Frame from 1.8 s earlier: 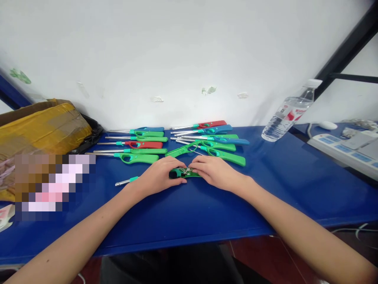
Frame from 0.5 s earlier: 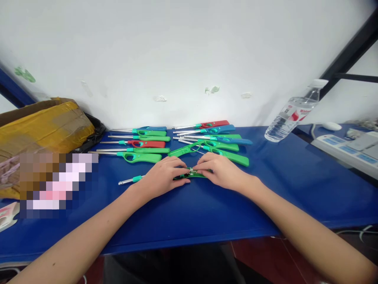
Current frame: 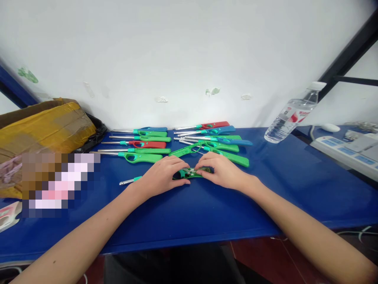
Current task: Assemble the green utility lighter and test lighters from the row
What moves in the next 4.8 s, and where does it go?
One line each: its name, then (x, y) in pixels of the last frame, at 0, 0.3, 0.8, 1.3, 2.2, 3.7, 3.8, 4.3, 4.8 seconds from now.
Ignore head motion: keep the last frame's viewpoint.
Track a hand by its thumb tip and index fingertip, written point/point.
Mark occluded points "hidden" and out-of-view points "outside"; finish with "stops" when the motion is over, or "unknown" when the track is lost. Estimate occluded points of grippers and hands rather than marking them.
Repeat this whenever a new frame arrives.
left hand: (190, 183)/(190, 171) (190, 182)/(190, 171) (189, 181)/(193, 175) (190, 179)/(191, 176) (174, 179)/(176, 174) (163, 175)/(167, 176) stops

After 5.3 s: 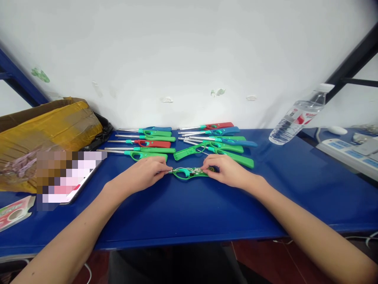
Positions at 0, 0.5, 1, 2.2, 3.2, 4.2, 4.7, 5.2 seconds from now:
left hand: (168, 171)/(172, 175) (169, 173)/(175, 170) (175, 173)/(179, 174) (177, 178)/(179, 177) (180, 181)/(179, 177) (182, 182)/(181, 174) (181, 182)/(181, 175) (182, 182)/(186, 172)
right hand: (206, 172)/(203, 174) (206, 172)/(203, 175) (205, 172)/(202, 174) (207, 169)/(193, 166) (211, 171)/(191, 171) (204, 170)/(197, 172) (204, 171)/(199, 173) (204, 173)/(199, 175)

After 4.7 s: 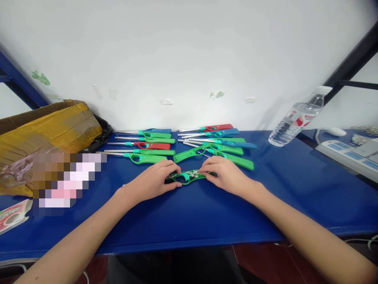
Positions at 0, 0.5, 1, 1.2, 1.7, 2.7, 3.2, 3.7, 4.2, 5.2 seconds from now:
left hand: (181, 184)/(181, 177) (182, 184)/(186, 174) (182, 183)/(187, 174) (182, 183)/(187, 174) (183, 180)/(188, 171) (168, 175)/(169, 177) stops
right hand: (204, 173)/(198, 175) (204, 176)/(199, 177) (204, 169)/(198, 169) (208, 163)/(199, 162) (216, 152)/(208, 151) (207, 169)/(201, 170) (206, 169)/(201, 171) (207, 168)/(202, 172) (206, 169)/(202, 171) (201, 152)/(197, 148)

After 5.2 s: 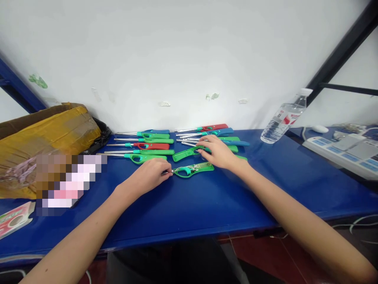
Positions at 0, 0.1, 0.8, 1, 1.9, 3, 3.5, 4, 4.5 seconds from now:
green lighter casing half: (190, 152) (189, 153) (201, 135) (213, 129) (199, 153) (196, 167) stops
left hand: (170, 173)/(169, 176) (170, 173)/(169, 176) (171, 173)/(169, 176) (170, 174)/(169, 176) (171, 173)/(169, 177) (173, 175)/(174, 167) (174, 175)/(178, 169) (175, 172)/(178, 171) (181, 172)/(178, 171)
right hand: (199, 150)/(196, 147) (192, 150)/(187, 147) (197, 140)/(194, 120) (210, 129)/(214, 108) (205, 155)/(197, 149) (205, 171)/(196, 164) (203, 172)/(194, 165) (201, 175)/(192, 167) (200, 175)/(194, 168)

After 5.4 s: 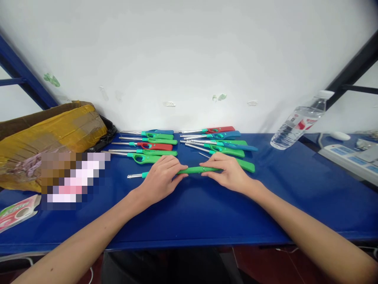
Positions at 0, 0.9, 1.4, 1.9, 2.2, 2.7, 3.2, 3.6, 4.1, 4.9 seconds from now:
left hand: (187, 174)/(187, 170) (186, 174)/(188, 169) (183, 170)/(190, 157) (185, 174)/(188, 164) (184, 174)/(188, 164) (182, 174)/(184, 169) (182, 172)/(184, 165) (185, 175)/(190, 166) (187, 176)/(190, 165) (183, 172)/(186, 163)
right hand: (203, 174)/(198, 167) (206, 175)/(203, 172) (205, 157)/(208, 176) (203, 175)/(197, 167) (203, 175)/(198, 167) (205, 176)/(199, 156) (204, 170)/(198, 160) (198, 174)/(196, 169) (197, 171)/(195, 169) (198, 170)/(195, 168)

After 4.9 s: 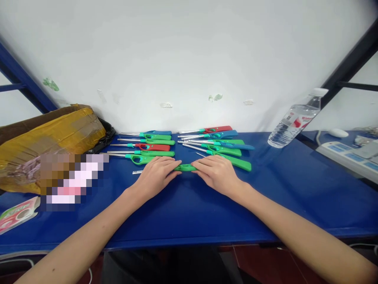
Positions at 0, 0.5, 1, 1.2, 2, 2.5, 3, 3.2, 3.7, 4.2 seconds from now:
green utility lighter: (186, 167) (189, 169) (190, 174) (190, 164) (196, 155) (190, 164) (190, 162) stops
green lighter casing half: (190, 167) (194, 168) (198, 179) (198, 170) (201, 161) (196, 170) (196, 167) stops
left hand: (180, 172)/(183, 164) (176, 167)/(186, 164) (175, 163)/(187, 160) (171, 158)/(181, 150) (178, 161)/(184, 160) (186, 176)/(189, 183) (189, 184)/(191, 192) (189, 183)/(190, 191) (191, 187)/(192, 195) (191, 188)/(193, 195)
right hand: (194, 170)/(192, 168) (196, 169)/(191, 162) (190, 177)/(184, 183) (191, 168)/(186, 175) (197, 156)/(194, 161) (190, 161)/(193, 174) (187, 165)/(194, 171) (189, 162)/(192, 172) stops

